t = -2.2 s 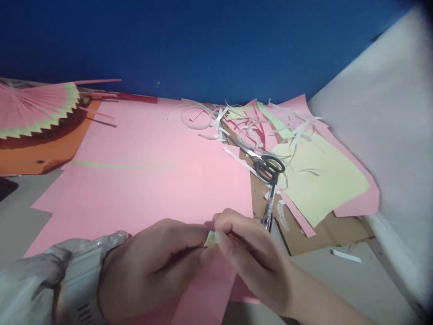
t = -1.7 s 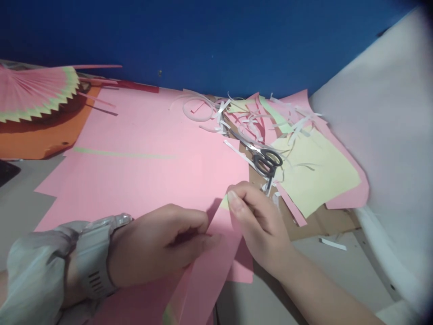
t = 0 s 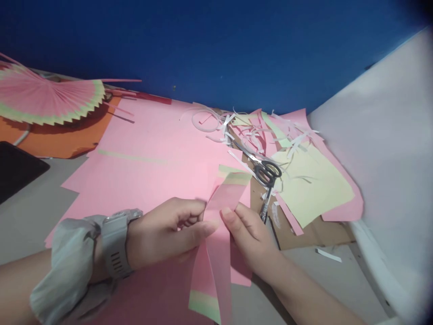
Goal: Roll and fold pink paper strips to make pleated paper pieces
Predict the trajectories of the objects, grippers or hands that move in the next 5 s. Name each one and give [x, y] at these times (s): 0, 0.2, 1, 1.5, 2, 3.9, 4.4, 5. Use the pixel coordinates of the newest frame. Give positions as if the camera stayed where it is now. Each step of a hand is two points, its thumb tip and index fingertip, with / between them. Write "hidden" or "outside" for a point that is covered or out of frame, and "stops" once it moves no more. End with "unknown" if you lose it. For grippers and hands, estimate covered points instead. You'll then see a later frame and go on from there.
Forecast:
folded pink paper strip with green ends: [216, 244] [216, 244] [216, 235] [217, 237] [214, 236] [209, 257] [209, 236] [218, 233]
left hand: [222, 225]/[196, 241] [222, 230]/[193, 240] [221, 223]/[194, 234] [223, 219]/[195, 231] [216, 211]/[201, 234] [210, 203]/[196, 224] [202, 189]/[190, 209] [216, 213]/[191, 230]
right hand: [222, 208]/[233, 229] [222, 207]/[231, 230] [221, 202]/[234, 225] [222, 202]/[230, 226] [222, 206]/[231, 229] [211, 218]/[227, 235] [217, 210]/[236, 228] [226, 203]/[237, 225]

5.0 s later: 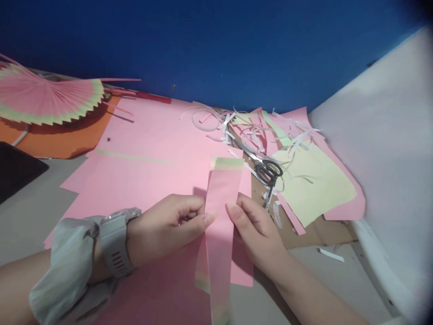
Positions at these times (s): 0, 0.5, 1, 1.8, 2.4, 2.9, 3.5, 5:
folded pink paper strip with green ends: [220, 233] [220, 234] [217, 226] [211, 210] [211, 200] [212, 204] [210, 190] [201, 170]
left hand: [218, 212]/[192, 230] [217, 213]/[188, 226] [216, 210]/[192, 227] [210, 197]/[192, 221] [210, 192]/[198, 224] [207, 189]/[197, 227] [211, 195]/[196, 221] [204, 189]/[192, 208]
right hand: [228, 203]/[239, 224] [226, 200]/[236, 224] [223, 205]/[230, 228] [218, 208]/[234, 228] [216, 207]/[238, 224] [215, 209]/[238, 227] [218, 205]/[239, 224] [206, 218]/[218, 222]

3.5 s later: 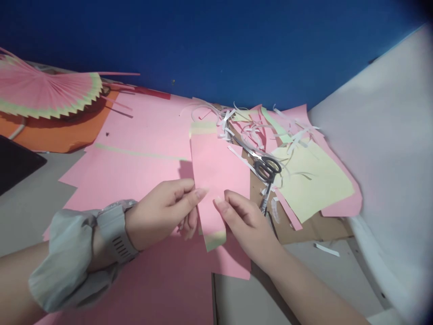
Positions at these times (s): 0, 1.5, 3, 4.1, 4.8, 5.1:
folded pink paper strip with green ends: [208, 185] [200, 165] [211, 158] [225, 139] [224, 164] [229, 173]
left hand: [210, 190]/[195, 215] [202, 184]/[191, 203] [214, 196]/[197, 221] [215, 207]/[200, 227] [219, 216]/[196, 232] [224, 229]/[196, 243]
right hand: [216, 200]/[237, 219] [205, 213]/[216, 216] [209, 207]/[219, 216] [225, 195]/[234, 218] [228, 196]/[231, 232] [232, 193]/[233, 230]

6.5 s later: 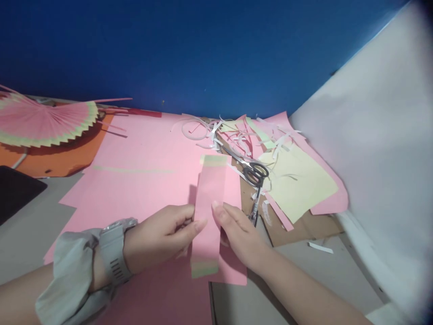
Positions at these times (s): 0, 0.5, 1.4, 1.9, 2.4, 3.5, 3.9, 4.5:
folded pink paper strip with green ends: [210, 216] [196, 246] [197, 238] [179, 209] [179, 197] [193, 197] [189, 197] [190, 223]
left hand: [206, 226]/[191, 238] [200, 213]/[190, 236] [181, 178]/[191, 192] [166, 161]/[171, 167] [141, 139]/[164, 147] [184, 185]/[199, 188] [187, 192]/[194, 194] [201, 210]/[211, 210]
right hand: [214, 206]/[223, 229] [199, 229]/[221, 245] [199, 231]/[223, 241] [201, 221]/[223, 235] [206, 209]/[212, 226] [221, 198]/[208, 197] [232, 188]/[205, 193] [198, 221]/[211, 233]

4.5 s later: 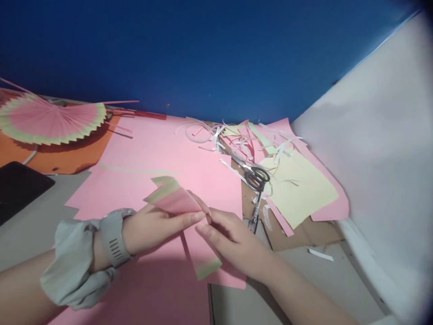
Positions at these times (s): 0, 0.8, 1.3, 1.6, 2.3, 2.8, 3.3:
folded pink paper strip with green ends: [191, 224] [196, 228] [182, 203] [195, 239] [200, 208] [194, 206] [193, 203]
right hand: [199, 222]/[212, 235] [202, 223]/[227, 235] [207, 211]/[211, 225] [198, 230]/[219, 242] [213, 204]/[207, 203] [201, 229]/[196, 191] [213, 218]/[209, 208]

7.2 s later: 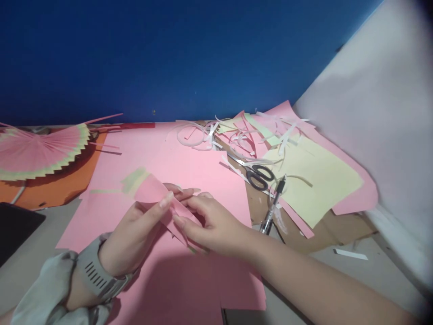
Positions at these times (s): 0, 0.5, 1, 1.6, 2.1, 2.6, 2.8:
folded pink paper strip with green ends: [167, 208] [168, 204] [167, 206] [164, 224] [156, 230] stops
left hand: [175, 192]/[192, 192] [167, 193]/[181, 178] [163, 184]/[182, 177] [159, 188]/[181, 185] [154, 186]/[173, 186] [157, 188]/[176, 187] [158, 188]/[176, 187]
right hand: [175, 220]/[171, 222] [184, 218]/[188, 190] [180, 220]/[166, 205] [188, 209]/[162, 207] [191, 203]/[153, 211] [201, 187]/[158, 213] [200, 189]/[157, 212]

